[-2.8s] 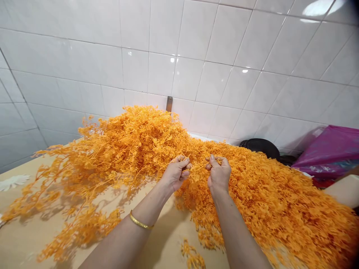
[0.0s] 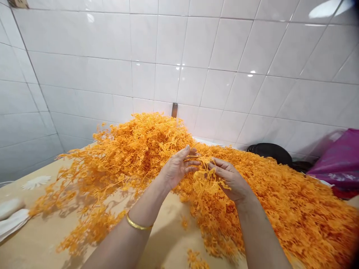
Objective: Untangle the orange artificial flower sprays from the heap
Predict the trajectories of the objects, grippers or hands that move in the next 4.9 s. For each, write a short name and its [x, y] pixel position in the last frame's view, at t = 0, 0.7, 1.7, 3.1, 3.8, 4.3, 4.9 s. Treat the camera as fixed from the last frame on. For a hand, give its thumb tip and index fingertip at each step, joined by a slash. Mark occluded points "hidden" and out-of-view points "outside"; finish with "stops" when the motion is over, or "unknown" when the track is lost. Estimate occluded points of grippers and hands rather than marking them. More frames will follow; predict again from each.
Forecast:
orange artificial flower spray: [202, 173] [190, 176] [179, 166] [181, 166] [181, 165] [178, 169] [180, 169]
left hand: [189, 147]/[197, 151] [195, 162]/[192, 161] [207, 173]/[202, 177] [185, 160]/[188, 161] [189, 161]/[191, 160] [201, 167]/[206, 168] [205, 175]/[206, 177]
right hand: [210, 164]/[209, 170] [203, 168]/[206, 173] [203, 161]/[203, 170] [209, 160]/[211, 159] [202, 161]/[206, 169] [223, 156]/[222, 158] [208, 159]/[209, 168]

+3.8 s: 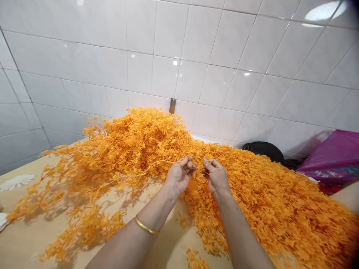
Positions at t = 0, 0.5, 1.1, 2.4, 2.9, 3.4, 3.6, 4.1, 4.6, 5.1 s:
orange artificial flower spray: [179, 163] [177, 167] [179, 166] [174, 166] [175, 168] [173, 168] [173, 168] [171, 168] stops
left hand: [188, 159]/[190, 158] [201, 165]/[207, 166] [205, 173]/[205, 175] [196, 166]/[194, 165] [195, 167]/[190, 165] [193, 164]/[189, 166] [195, 166]/[191, 166] [192, 162]/[189, 162] stops
right hand: [202, 158]/[206, 167] [223, 154]/[221, 156] [208, 157]/[209, 166] [196, 170]/[199, 172] [197, 164]/[199, 168] [195, 165]/[196, 168] [196, 163]/[197, 167] [191, 166]/[197, 172] [194, 166]/[195, 167] [191, 166]/[191, 169]

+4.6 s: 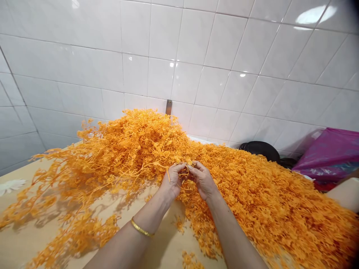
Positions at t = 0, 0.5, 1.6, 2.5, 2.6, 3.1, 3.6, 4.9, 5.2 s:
orange artificial flower spray: [166, 169] [166, 170] [170, 170] [174, 169] [174, 169] [177, 171] [176, 171] [170, 165] [167, 165]
left hand: [188, 165]/[185, 165] [185, 165]/[184, 164] [191, 167]/[189, 171] [198, 174]/[195, 179] [199, 176]/[195, 180] [202, 179]/[195, 182] [202, 185]/[191, 183] [181, 157]/[185, 160] [171, 152]/[183, 158]

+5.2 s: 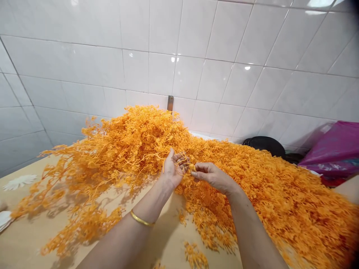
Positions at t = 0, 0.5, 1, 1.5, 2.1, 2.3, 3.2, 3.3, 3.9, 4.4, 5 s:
orange artificial flower spray: [169, 160] [170, 163] [172, 168] [172, 166] [170, 165] [172, 166] [169, 162] [170, 163] [171, 165] [169, 165] [166, 164]
left hand: [172, 148]/[185, 153] [198, 165]/[193, 168] [203, 174]/[200, 178] [194, 168]/[194, 168] [200, 168]/[194, 173] [205, 170]/[195, 176] [198, 167]/[200, 169] [197, 167]/[199, 168] [200, 168]/[195, 176] [194, 163]/[192, 169] [188, 160]/[190, 164]
right hand: [192, 173]/[194, 177] [197, 163]/[199, 166] [216, 152]/[217, 161] [212, 156]/[210, 156] [202, 157]/[200, 164] [209, 153]/[206, 158] [210, 154]/[209, 158] [204, 157]/[205, 164] [218, 153]/[220, 159] [205, 158]/[207, 166] [218, 152]/[221, 157]

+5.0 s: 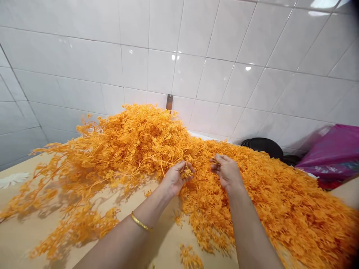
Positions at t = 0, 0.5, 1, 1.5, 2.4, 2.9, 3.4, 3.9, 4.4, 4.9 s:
orange artificial flower spray: [164, 164] [162, 164] [160, 164] [168, 163] [173, 158] [177, 161] [176, 161] [173, 160] [164, 158] [155, 155]
left hand: [186, 161]/[188, 165] [185, 160]/[187, 162] [183, 160]/[187, 162] [193, 162]/[189, 171] [205, 166]/[200, 177] [194, 154]/[198, 168] [179, 154]/[185, 159] [177, 152]/[182, 155] [185, 156]/[187, 164] [173, 149]/[174, 158]
right hand: [217, 153]/[219, 158] [184, 167]/[185, 169] [189, 167]/[194, 173] [213, 153]/[217, 165] [216, 151]/[219, 163] [226, 154]/[229, 158] [184, 168]/[184, 163] [185, 169]/[189, 174] [183, 185]/[190, 185] [165, 207]/[172, 210]

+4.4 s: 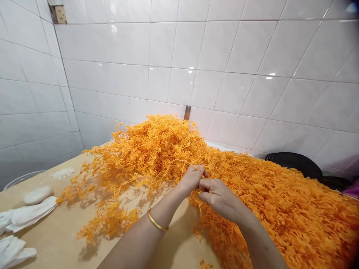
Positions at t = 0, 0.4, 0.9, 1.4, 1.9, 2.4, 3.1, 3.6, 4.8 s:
orange artificial flower spray: [185, 166] [176, 162] [197, 178] [209, 170] [282, 144] [212, 175] [207, 196] [201, 258] hidden
left hand: [204, 166]/[206, 174] [192, 158]/[193, 167] [221, 193]/[217, 199] [230, 203]/[226, 198] [230, 195]/[223, 194] [208, 157]/[223, 173] [216, 171]/[221, 170] [231, 187]/[228, 199] [269, 125]/[270, 136]
right hand: [204, 195]/[211, 195] [189, 214]/[197, 217] [233, 179]/[222, 174] [223, 170]/[223, 178] [270, 156]/[264, 160] [237, 179]/[240, 194] [219, 205]/[226, 208] [220, 182]/[209, 179] unknown

